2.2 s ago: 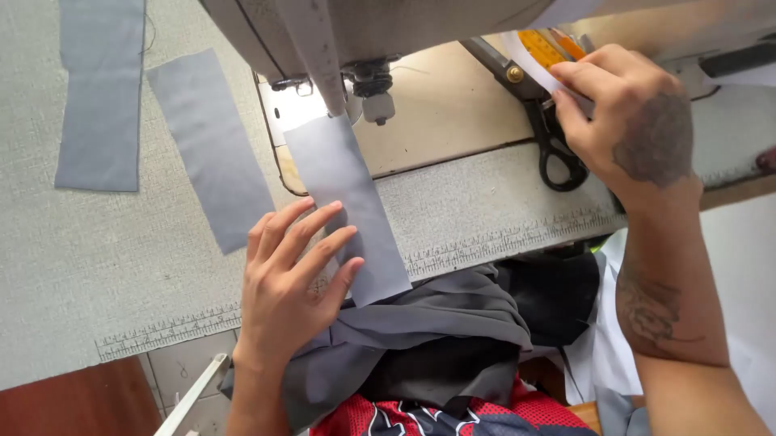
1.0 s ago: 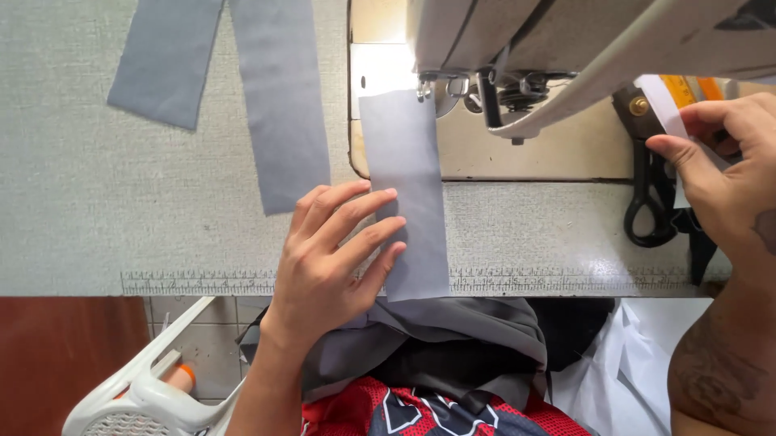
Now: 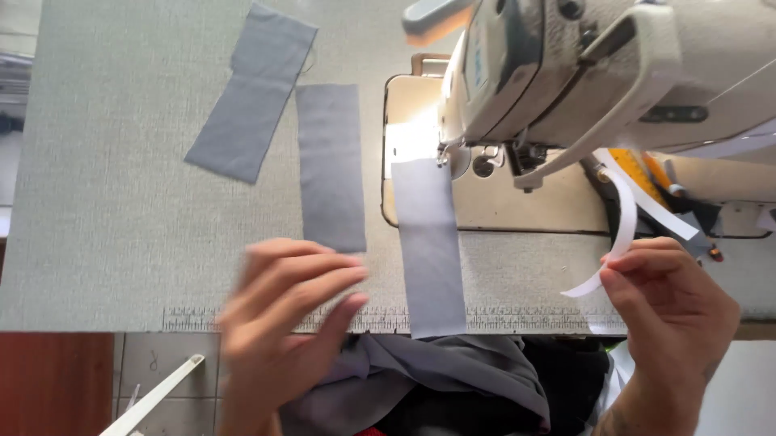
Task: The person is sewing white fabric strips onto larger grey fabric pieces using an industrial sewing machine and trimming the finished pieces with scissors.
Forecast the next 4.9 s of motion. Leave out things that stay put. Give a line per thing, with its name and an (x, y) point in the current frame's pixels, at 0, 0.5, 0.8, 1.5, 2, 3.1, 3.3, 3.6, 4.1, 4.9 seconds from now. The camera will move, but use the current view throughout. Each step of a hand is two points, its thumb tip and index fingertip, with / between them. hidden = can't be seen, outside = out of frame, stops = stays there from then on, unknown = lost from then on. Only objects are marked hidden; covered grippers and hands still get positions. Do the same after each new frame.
grey fabric piece: (429, 248) (429, 248) (429, 248) (429, 248) (429, 243) (429, 243) (427, 235) (424, 222) (422, 218) (419, 210)
white fabric strip: (623, 236) (523, 277) (485, 295) (459, 262) (460, 230) (456, 236) (451, 224) (448, 210) (446, 206) (442, 204)
right hand: (602, 268)/(611, 268) (521, 308)/(529, 296) (487, 325)/(490, 296) (458, 318)/(455, 282) (459, 282)/(453, 259) (443, 256)/(448, 207) (440, 244)/(445, 197) (441, 233)/(444, 189) stops

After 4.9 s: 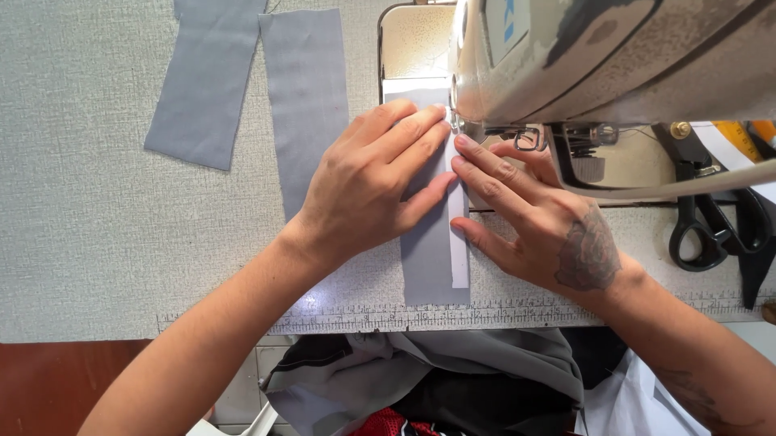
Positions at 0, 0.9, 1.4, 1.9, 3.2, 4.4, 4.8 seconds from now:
grey fabric piece: (428, 200) (426, 170) (422, 131) (419, 98) (419, 75) stops
grey fabric piece: (306, 111) (306, 111) (306, 111) (306, 111) (301, 151) (425, 263) (461, 277)
white fabric strip: (457, 200) (453, 170) (452, 135) (449, 101) (438, 74) (438, 74) hidden
white fabric strip: (734, 157) (734, 157) (734, 157) (734, 157) hidden hidden (487, 285)
left hand: (455, 162)/(447, 126) (455, 160)/(446, 131) (457, 162)/(448, 151) (454, 164)/(453, 155) (291, 224)/(310, 211) (431, 358)/(419, 335) (482, 292)/(474, 222)

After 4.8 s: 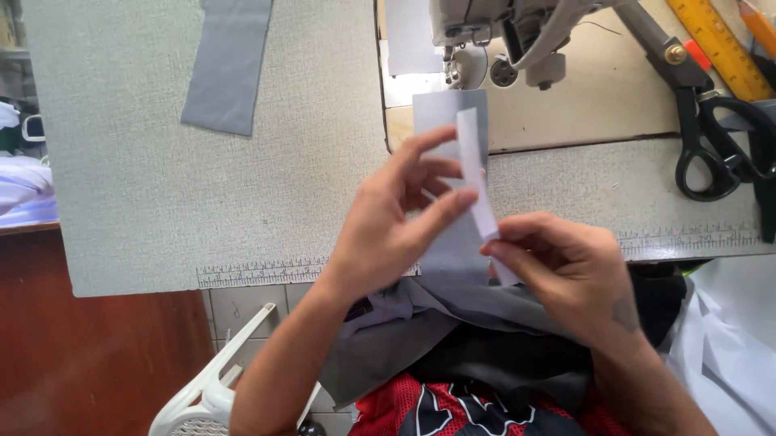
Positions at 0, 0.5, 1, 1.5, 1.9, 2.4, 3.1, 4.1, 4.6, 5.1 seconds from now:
grey fabric piece: (451, 188) (463, 187) (464, 185) (447, 190) (436, 174) (434, 167) (432, 156) (427, 132) (424, 125) (425, 123)
white fabric strip: (478, 196) (498, 177) (497, 176) (473, 177) (457, 163) (454, 149) (453, 139) (449, 121) stops
left hand: (470, 197)/(461, 137) (484, 116)/(474, 120) (489, 122)/(483, 100) (461, 140)/(457, 121) (450, 122)/(449, 104) (448, 116)/(448, 97) (447, 101)/(446, 86) (444, 92)/(441, 69) (444, 152)/(441, 141) (443, 151)/(444, 139)
right hand: (492, 253)/(493, 239) (487, 247)/(490, 232) (490, 254)/(490, 208) (478, 206)/(482, 193) (451, 172)/(458, 129) (449, 164)/(458, 123) (450, 156)/(455, 113) (454, 165)/(457, 128) (457, 201)/(469, 169) (458, 203)/(464, 171)

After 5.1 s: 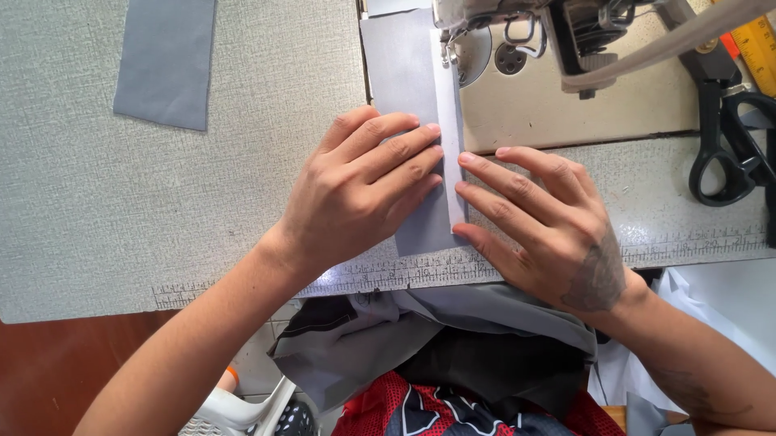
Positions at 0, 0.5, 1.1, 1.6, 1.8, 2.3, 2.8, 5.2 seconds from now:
grey fabric piece: (416, 131) (411, 131) (411, 108) (404, 41) (399, 37) (403, 38) (400, 14) outside
white fabric strip: (450, 133) (447, 132) (449, 112) (445, 56) (443, 50) (440, 53) (439, 39) hidden
left hand: (440, 167)/(440, 152) (440, 177)/(446, 153) (441, 164)/(444, 129) (437, 111)/(442, 67) (433, 106)/(440, 65) (434, 163)/(440, 134) (437, 145)/(438, 111) (418, 4)/outside
right hand: (455, 222)/(461, 186) (457, 221)/(459, 194) (453, 204)/(459, 176) (445, 163)/(456, 119) (442, 164)/(454, 115) (452, 190)/(453, 152) (446, 178)/(451, 131) unknown

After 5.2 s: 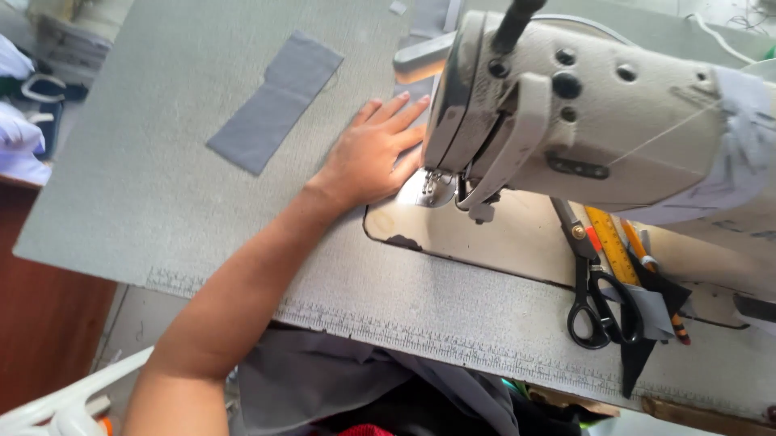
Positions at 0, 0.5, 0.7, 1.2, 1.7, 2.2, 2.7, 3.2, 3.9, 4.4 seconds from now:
grey fabric piece: (427, 24) (427, 24) (427, 24) (427, 24) (405, 54) (375, 92) (340, 139) (299, 145) stops
grey fabric piece: (410, 121) (348, 101) (322, 122) (319, 147) (278, 150) (273, 156) (247, 225) (235, 229) (227, 227) (230, 225)
grey fabric piece with stepped edge: (275, 103) (242, 118) (183, 121) (193, 149) stops
white fabric strip: hidden hidden hidden (341, 58) (329, 89) (318, 120) (308, 147) stops
white fabric strip: hidden hidden hidden (336, 155) (294, 144) (288, 147) (254, 237) (243, 245) stops
large black scissors: (584, 254) (584, 254) (584, 254) (573, 257) (596, 335) (395, 311) (457, 371) (406, 366) (331, 359) (312, 346)
left hand: (422, 152)/(434, 125) (359, 105)/(338, 73) (344, 173)/(349, 130) (235, 151)/(234, 113) (311, 227)/(308, 208) (311, 218)/(309, 207) (214, 288)/(210, 289) (193, 305)/(210, 301) (197, 307)/(206, 309) (196, 321)/(199, 333)

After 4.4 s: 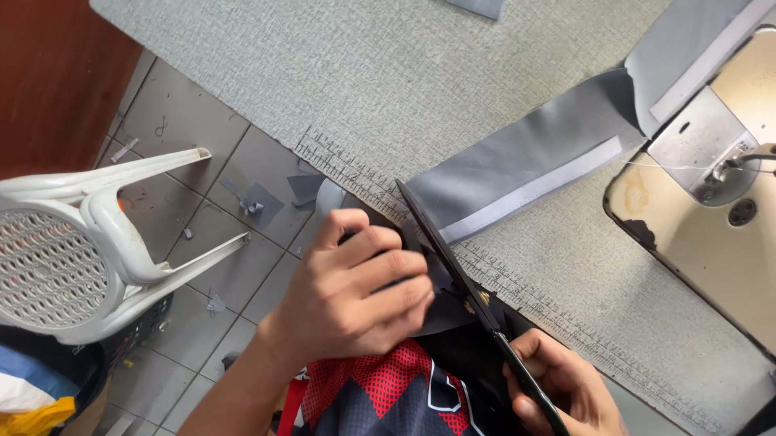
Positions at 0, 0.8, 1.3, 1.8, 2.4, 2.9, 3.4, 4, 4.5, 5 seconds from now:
grey fabric piece: (694, 51) (664, 100) (663, 118) (635, 128) stops
grey fabric piece: (521, 157) (530, 206) (516, 216) (502, 204) (486, 208) (487, 213) (476, 215) (472, 212) (400, 119) (400, 119)
white fabric strip: (712, 61) (674, 121) (671, 140) (660, 146) stops
white fabric strip: (531, 191) (550, 216) (524, 221) (519, 232) (509, 234) (507, 239) (497, 242) (488, 243) (408, 150) (408, 150)
large black scissors: (487, 317) (628, 361) (604, 348) (606, 369) (567, 344) (574, 338) (569, 325) (559, 313) (657, 355) (577, 393)
small grey fabric scrap: hidden hidden hidden hidden hidden hidden hidden (513, 203) (513, 203) (412, 225)
left hand: (433, 286)/(416, 292) (507, 195)/(569, 186) (509, 226)/(569, 185) (523, 224)/(513, 227) (510, 230)/(515, 222) (515, 233)/(521, 225) (515, 233)/(519, 227) (521, 237)/(527, 230) (574, 193)/(597, 169) (488, 287)/(481, 269)
right hand: (514, 406)/(511, 381) outside/(628, 431) outside/(612, 419) outside/(607, 434) (572, 434)/(564, 404) (569, 426)/(567, 406) (558, 415)/(559, 395) (544, 396)/(549, 385) outside/(620, 416) outside

